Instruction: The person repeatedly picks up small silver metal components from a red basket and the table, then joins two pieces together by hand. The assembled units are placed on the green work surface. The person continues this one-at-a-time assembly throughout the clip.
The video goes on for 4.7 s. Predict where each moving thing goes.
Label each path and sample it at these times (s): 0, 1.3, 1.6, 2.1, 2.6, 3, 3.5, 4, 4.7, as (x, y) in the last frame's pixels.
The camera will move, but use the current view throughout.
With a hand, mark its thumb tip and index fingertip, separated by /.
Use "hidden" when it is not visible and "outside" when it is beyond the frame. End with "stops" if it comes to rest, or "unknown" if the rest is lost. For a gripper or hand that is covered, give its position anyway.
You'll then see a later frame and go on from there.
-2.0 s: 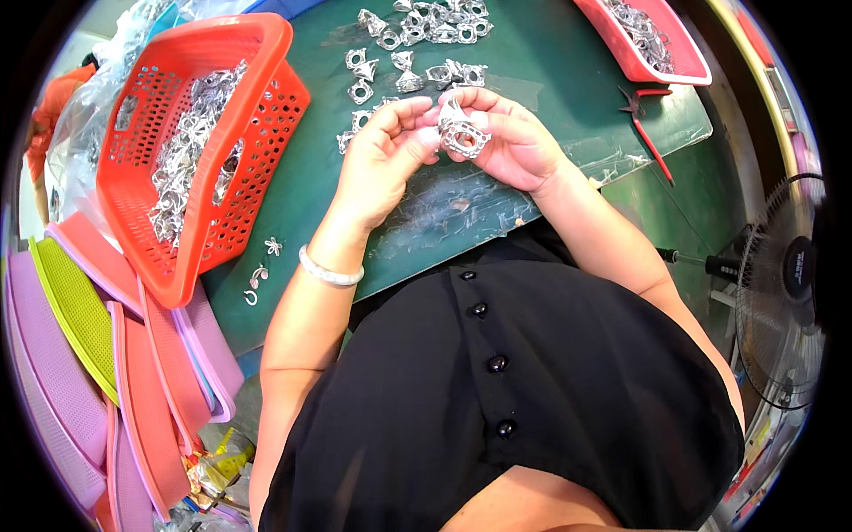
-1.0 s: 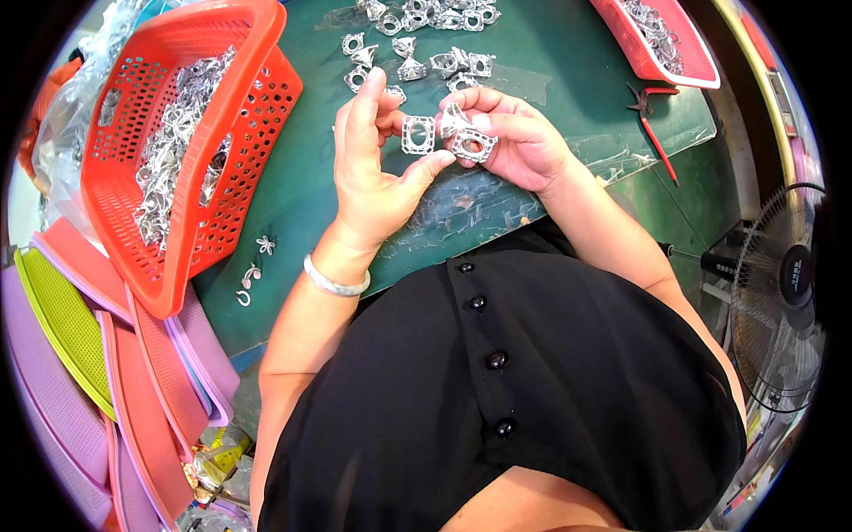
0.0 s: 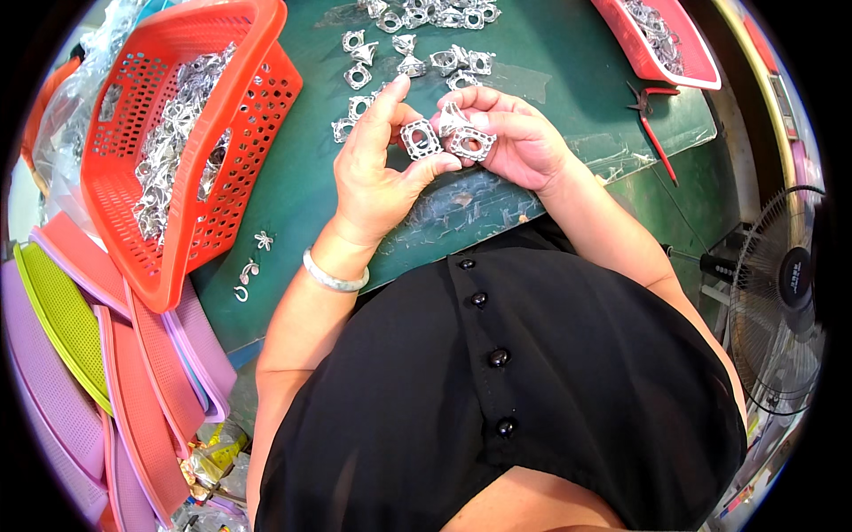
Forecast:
silver square-top ring: (421, 138) hidden (390, 146) (385, 142) (390, 145) (393, 150) (403, 159) (381, 155) hidden
silver square-top ring: (451, 118) (435, 125) (425, 122) (421, 122) (428, 127) (434, 136) (433, 133) (394, 114) (421, 148)
silver square-top ring: (469, 142) (454, 152) (451, 148) (451, 154) (452, 155) (456, 157) (458, 156) (456, 147) (453, 132)
left hand: (453, 163)/(405, 80) (442, 134)/(428, 131) (429, 131)/(421, 128) (426, 139)/(403, 95) (423, 142)/(411, 91) (419, 147)/(422, 95) (434, 154)/(436, 107) (367, 102)/(412, 114) (466, 159)/(444, 119)
right hand: (475, 112)/(448, 104) (453, 138)/(432, 106) (451, 138)/(435, 103) (453, 144)/(430, 112) (453, 143)/(436, 116) (452, 146)/(438, 125) (455, 144)/(440, 120) (458, 133)/(445, 114) (471, 116)/(449, 99)

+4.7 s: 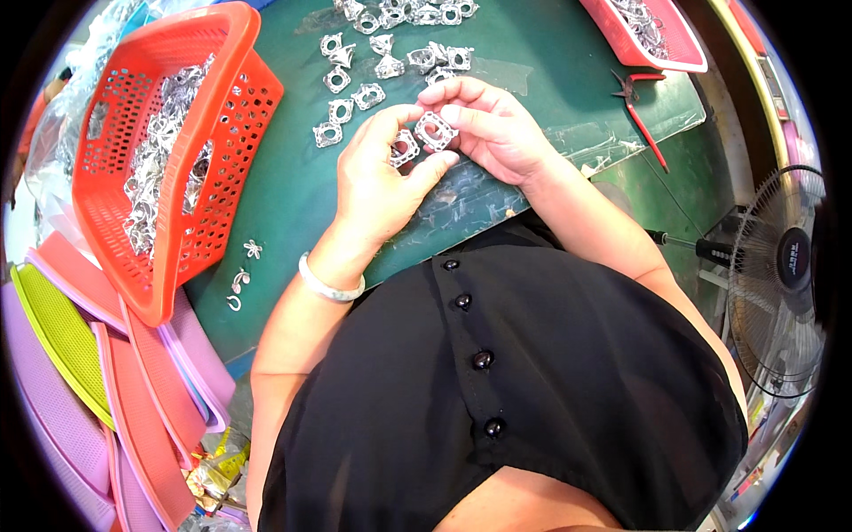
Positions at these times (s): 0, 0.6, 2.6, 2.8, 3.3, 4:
silver square-top ring: (434, 130) (432, 134) (52, 151) hidden hidden hidden
silver square-top ring: (328, 133) (328, 133) (328, 133) (328, 133) (345, 122) (370, 108)
left hand: (448, 157)/(424, 117) (444, 157)/(421, 118) (74, 142)/(81, 111) (121, 131)/(95, 106) (359, 130)/(338, 100) (386, 124)/(374, 110)
right hand: (451, 112)/(428, 97) (448, 115)/(426, 102) (450, 111)/(430, 96) (438, 116)/(423, 105) (381, 107)/(355, 81) (392, 119)/(371, 75)

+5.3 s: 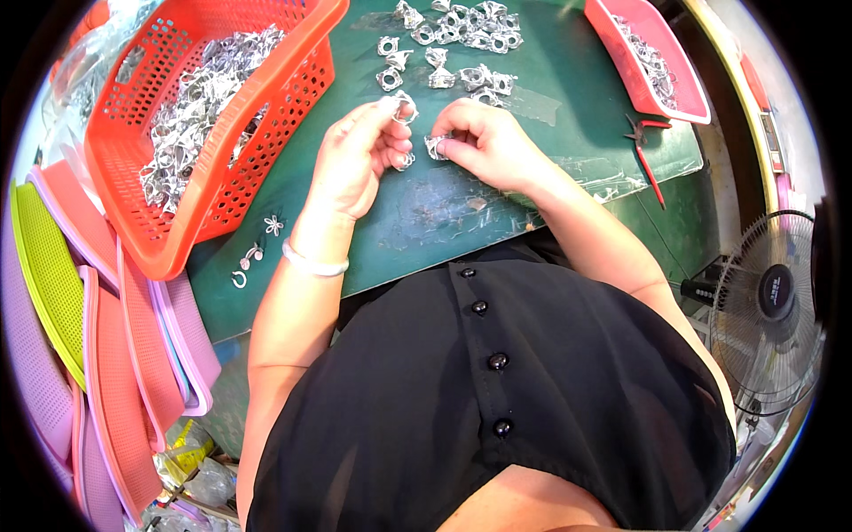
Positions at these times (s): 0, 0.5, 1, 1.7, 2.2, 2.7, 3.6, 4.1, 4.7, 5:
silver square-top ring: (403, 109) (397, 144) (398, 151) (398, 160) (402, 160) (405, 162) (373, 144) hidden hidden hidden
silver square-top ring: (403, 160) (403, 160) (403, 160) (403, 160) (403, 160) (403, 160) (403, 160) (401, 161) (423, 137) (428, 133)
silver square-top ring: (435, 146) (452, 121) (448, 118) (435, 147) (434, 144) (437, 145) (378, 104) hidden hidden hidden
left hand: (384, 104)/(406, 109) (394, 121)/(416, 109) (427, 137)/(432, 125) (439, 170)/(445, 122) (449, 170)/(437, 126) (451, 170)/(438, 125) (346, 90)/(407, 105) (140, 76)/(110, 63) (411, 129)/(438, 141) (439, 155)/(424, 125)
right hand: (443, 147)/(439, 137) (465, 114)/(441, 110) (458, 113)/(437, 116) (449, 133)/(438, 144) (454, 130)/(439, 136) (457, 129)/(443, 134) (427, 157)/(417, 132) (408, 171)/(401, 143) (431, 154)/(429, 103) (468, 131)/(467, 83)

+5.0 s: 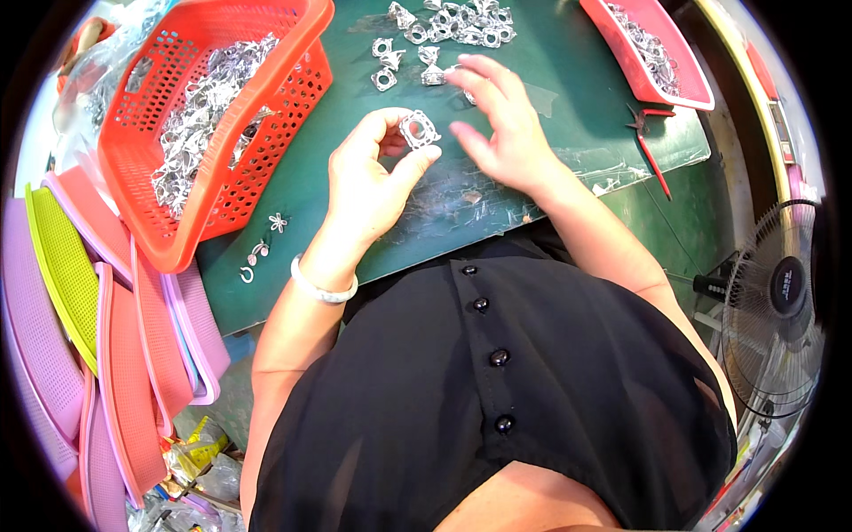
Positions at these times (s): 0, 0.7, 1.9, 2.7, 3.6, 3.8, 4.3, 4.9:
silver square-top ring: (418, 129) (430, 137) (433, 146) (425, 155) (427, 149) (427, 148) (357, 104) hidden
silver square-top ring: (473, 96) (473, 96) (467, 117) (462, 134) (448, 136) (437, 142) (359, 104) (312, 167)
left hand: (430, 150)/(416, 122) (440, 162)/(421, 125) (478, 142)/(459, 112) (455, 155)/(457, 107) (448, 148)/(453, 121) (436, 152)/(444, 117) (352, 106)/(367, 69) (330, 83)/(334, 53)
right hand: (460, 126)/(454, 78) (482, 102)/(473, 71) (487, 114)/(484, 107) (486, 120)/(475, 121) (473, 133)/(467, 125) (485, 126)/(476, 116) (504, 101)/(502, 85) (468, 95)/(464, 82)

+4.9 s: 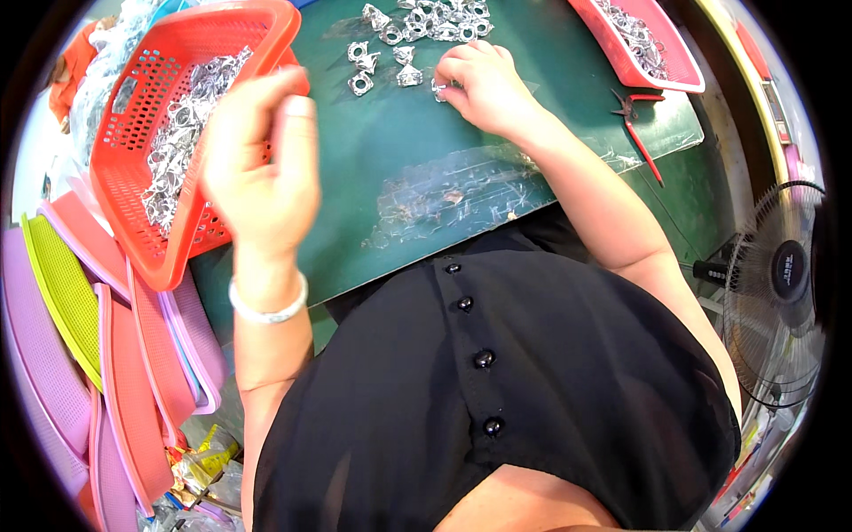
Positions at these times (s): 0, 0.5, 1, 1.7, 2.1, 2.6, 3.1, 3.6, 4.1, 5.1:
silver square-top ring: (295, 175) (271, 225) (271, 225) (271, 225) (271, 225) (271, 225) (316, 198) (382, 163) (428, 154) (433, 159)
silver square-top ring: (441, 88) (423, 135) (416, 146) (398, 160) (334, 199) (281, 233) (277, 228) (289, 188) hidden hidden
left hand: (293, 100)/(293, 69) (412, 133)/(427, 132) (425, 164)/(409, 125) (412, 181)/(373, 116) (367, 201)/(300, 142) (320, 224)/(239, 185) (308, 218)/(290, 180) (269, 168)/(320, 157) (150, 122)/(128, 104) (431, 183)/(416, 119)
right hand: (445, 92)/(439, 80) (443, 152)/(434, 145) (446, 168)/(437, 156) (442, 163)/(433, 155) (363, 199)/(340, 187) (295, 227)/(294, 217) (290, 223)/(277, 213) (392, 172)/(389, 151) (438, 167)/(426, 138) (450, 174)/(428, 135)

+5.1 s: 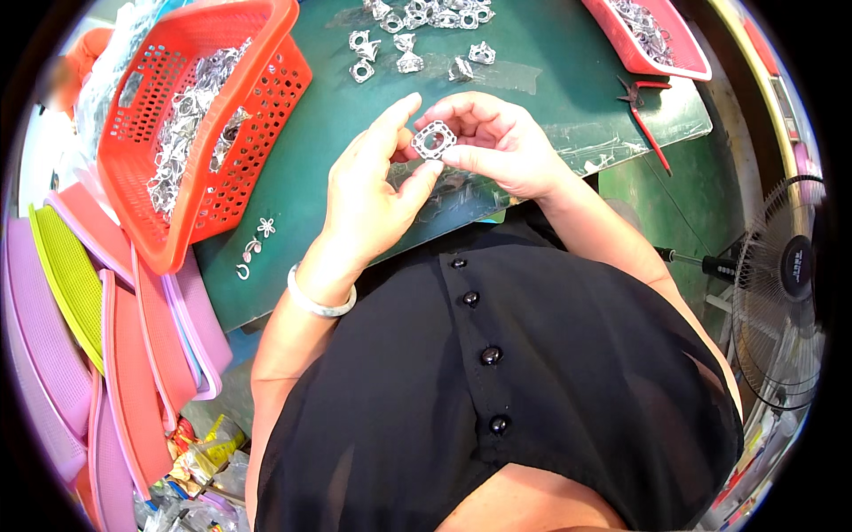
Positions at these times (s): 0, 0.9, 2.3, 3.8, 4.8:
silver square-top ring: (461, 69) (462, 69) (430, 111) (317, 68) hidden
silver square-top ring: (482, 53) (482, 53) (482, 53) (481, 60) (437, 99)
left hand: (431, 165)/(415, 101) (261, 74)/(233, 56) (416, 124)/(416, 96) (248, 73)/(298, 63) (445, 112)/(435, 87)
right hand: (450, 156)/(428, 117) (468, 82)/(463, 55) (450, 125)/(433, 100) (491, 74)/(485, 58) (463, 118)/(460, 103)

